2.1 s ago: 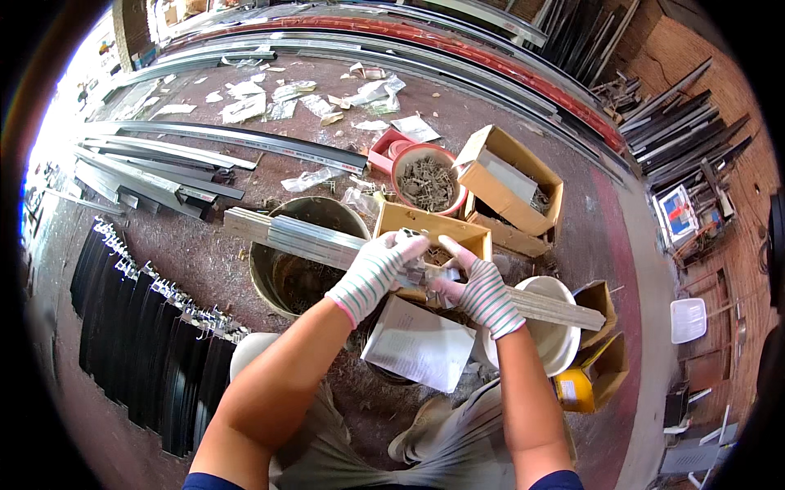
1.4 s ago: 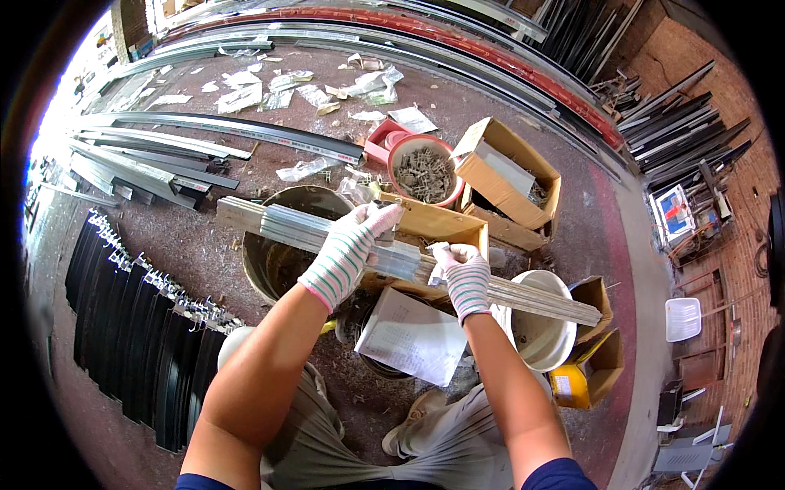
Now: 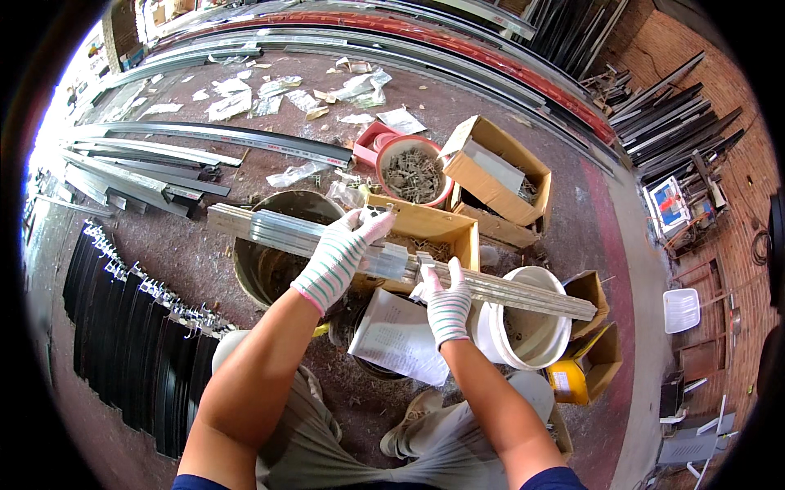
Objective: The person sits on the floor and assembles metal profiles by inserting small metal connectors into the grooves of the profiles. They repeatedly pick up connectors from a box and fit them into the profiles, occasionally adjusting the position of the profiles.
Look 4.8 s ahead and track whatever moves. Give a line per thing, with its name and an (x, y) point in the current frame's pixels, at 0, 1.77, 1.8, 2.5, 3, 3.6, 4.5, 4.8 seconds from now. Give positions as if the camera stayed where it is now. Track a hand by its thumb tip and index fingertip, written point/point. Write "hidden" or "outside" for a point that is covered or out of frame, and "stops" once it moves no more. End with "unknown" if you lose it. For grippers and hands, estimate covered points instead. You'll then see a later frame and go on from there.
small stack of aluminium connectors: (372, 216) (395, 219) (397, 220) (422, 264) (426, 262) (436, 264) (433, 247) (436, 247)
left hand: (391, 214)/(384, 222) (411, 225)/(400, 228) (411, 228)/(400, 230) (433, 288)/(432, 244) (438, 289)/(438, 250) (433, 294)/(440, 242) (426, 274)/(403, 211) (424, 276)/(408, 210)
right hand: (428, 268)/(448, 262) (445, 268)/(441, 253) (446, 265)/(443, 248) (443, 246)/(435, 243) (472, 239)/(462, 243) (439, 263)/(453, 236) (445, 266)/(456, 233) (431, 276)/(457, 237)

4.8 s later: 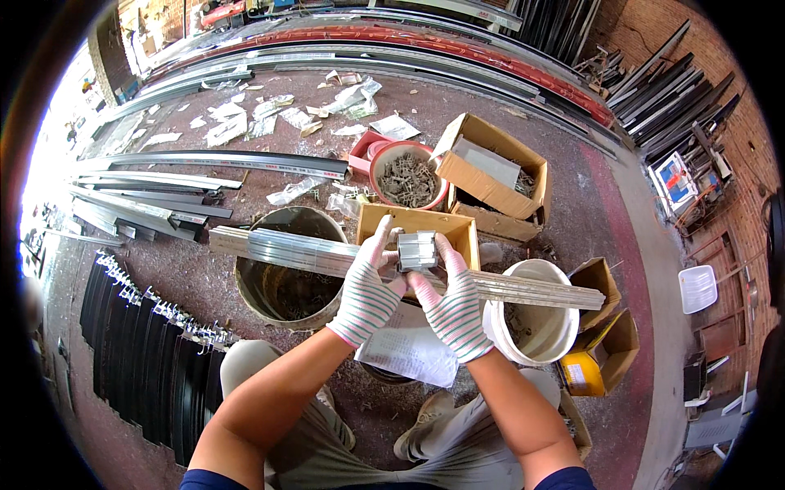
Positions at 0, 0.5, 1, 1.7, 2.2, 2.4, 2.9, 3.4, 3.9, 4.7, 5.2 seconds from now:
small stack of aluminium connectors: (417, 250) (433, 257) (431, 272) hidden hidden hidden hidden hidden hidden hidden hidden
small stack of aluminium connectors: hidden hidden hidden hidden hidden hidden hidden hidden hidden (568, 337) (397, 249)
left hand: (410, 279)/(386, 216) (416, 285)/(406, 221) (339, 206)/(313, 172) (348, 211)/(347, 197) (360, 226)/(367, 223) (375, 246)/(381, 254) (449, 325)/(462, 311) (436, 312)/(447, 300) (435, 313)/(447, 304) (495, 349)/(498, 313) (380, 239)/(396, 236)
right hand: (414, 278)/(437, 237) (425, 271)/(448, 245) (433, 273)/(448, 267) (465, 271)/(471, 248) (556, 445)/(554, 446) (513, 450)/(528, 444) (516, 420)/(536, 438) (516, 426)/(527, 439) (522, 430)/(521, 445) (569, 350)/(575, 317) (384, 279)/(405, 235)

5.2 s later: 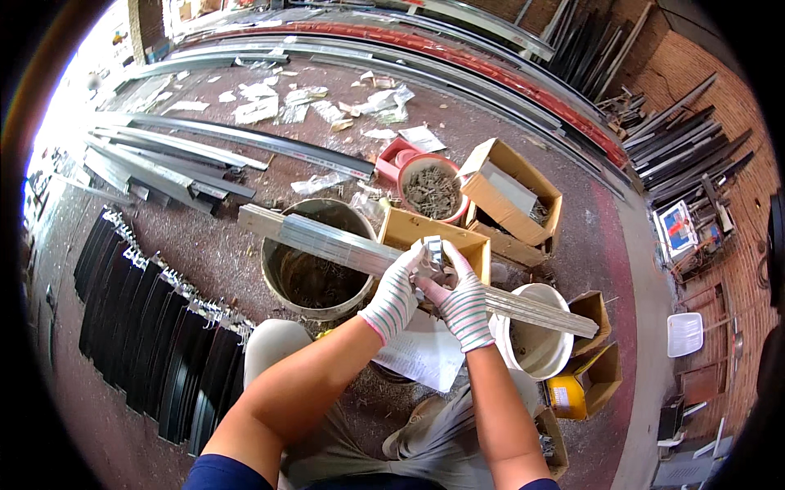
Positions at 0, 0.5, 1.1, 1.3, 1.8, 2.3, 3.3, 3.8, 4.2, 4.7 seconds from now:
small stack of aluminium connectors: (433, 256) (433, 264) (432, 270) (447, 273) (450, 285) (436, 269) (477, 268) (478, 290) (486, 298) hidden
left hand: (420, 245)/(432, 245) (419, 258)/(425, 257) (418, 252)/(436, 258) (433, 261)/(440, 256) (445, 280)/(453, 270) (431, 267)/(441, 255) (400, 241)/(443, 250) (383, 221)/(423, 225) (391, 219)/(427, 225) (418, 264)/(424, 275)
right hand: (419, 281)/(441, 245) (431, 260)/(450, 233) (440, 292)/(447, 254) (451, 288)/(461, 248) (453, 292)/(453, 267) (454, 287)/(459, 264) (456, 291)/(504, 256) (477, 288)/(498, 288) (506, 295)/(506, 286) (538, 436)/(540, 437)

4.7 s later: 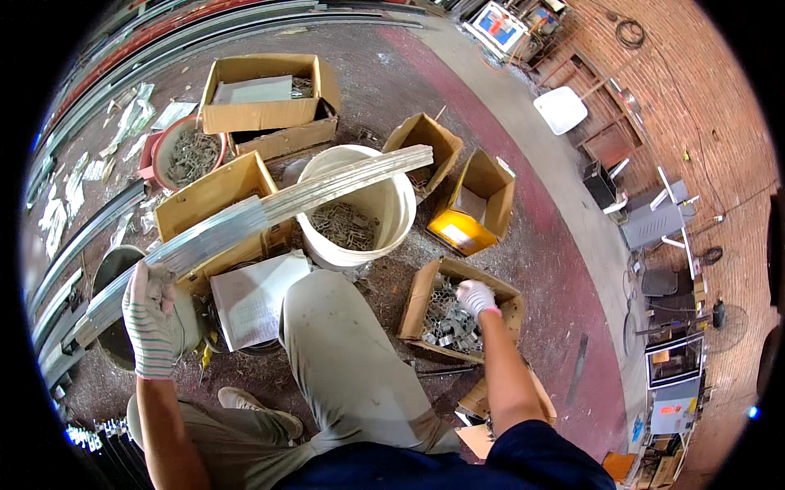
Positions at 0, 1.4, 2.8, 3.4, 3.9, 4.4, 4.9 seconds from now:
left hand: (136, 268)/(153, 267) (117, 250)/(137, 246) (158, 234)/(171, 235) (139, 239)/(154, 232) (145, 236)/(159, 228) (137, 231)/(150, 227) (150, 231)/(154, 219)
right hand: (455, 288)/(459, 286) (445, 285)/(455, 281) (291, 202)/(283, 188) (283, 203)/(275, 190) (278, 208)/(267, 190) (283, 199)/(270, 176) (534, 355)/(536, 348)

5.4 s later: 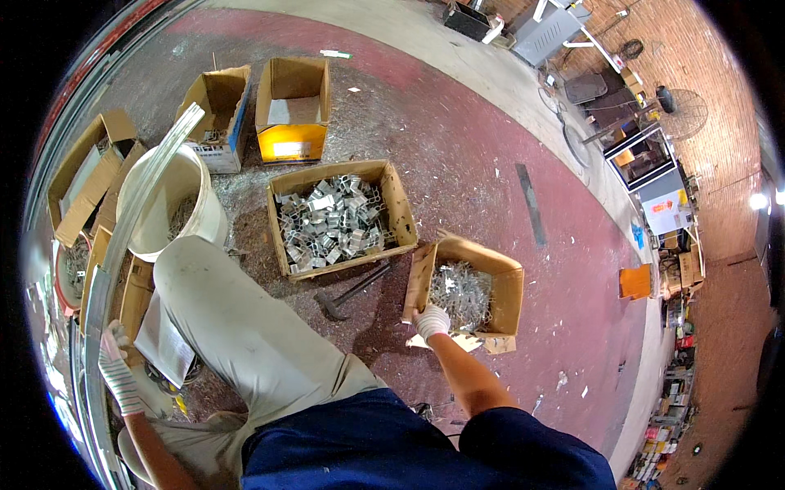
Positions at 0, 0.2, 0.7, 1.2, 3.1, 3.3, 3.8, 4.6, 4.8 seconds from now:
torn cardboard box of thin metal brackets: (466, 294) (453, 307) (439, 312) (439, 312) (439, 312) hidden hidden hidden hidden
handful of thin metal brackets: hidden hidden hidden hidden (213, 209) (58, 306) (68, 365) (79, 365) (80, 372)
left hand: (107, 330)/(115, 322) (119, 334)/(126, 327) (121, 357)/(128, 351) (127, 357)/(131, 351) (98, 362)/(107, 303) (49, 335)/(59, 286) (61, 364)/(61, 340) (64, 366)/(62, 342) (63, 371)/(62, 341)
right hand: (413, 312)/(426, 316) (395, 331)/(406, 332) (425, 330)/(457, 314) (424, 324)/(457, 314) (239, 229)/(208, 175) (72, 337)/(39, 294) unknown

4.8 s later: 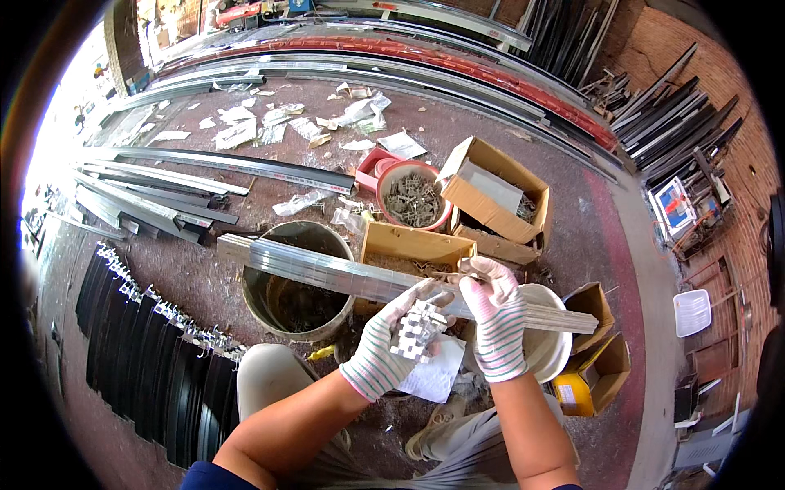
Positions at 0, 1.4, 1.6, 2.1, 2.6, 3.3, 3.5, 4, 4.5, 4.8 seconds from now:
handful of thin metal brackets: (418, 328) (410, 361) (409, 364) (410, 364) (404, 363) (406, 363) (411, 364) (415, 362) (413, 368) (409, 366)
left hand: (408, 291)/(433, 281) (400, 318)/(436, 320) (403, 321)/(437, 332) (406, 320)/(439, 331) (393, 315)/(429, 328) (406, 322)/(435, 328) (405, 323)/(436, 330) (406, 324)/(437, 329) (401, 315)/(442, 323) (394, 313)/(431, 325)
right hand: (464, 282)/(473, 262) (450, 334)/(430, 300) (445, 348)/(422, 317) (436, 346)/(422, 322) (426, 352)/(414, 325) (426, 350)/(415, 321) (442, 352)/(423, 325) (445, 333)/(435, 312) (438, 352)/(423, 321) (438, 356)/(425, 319)

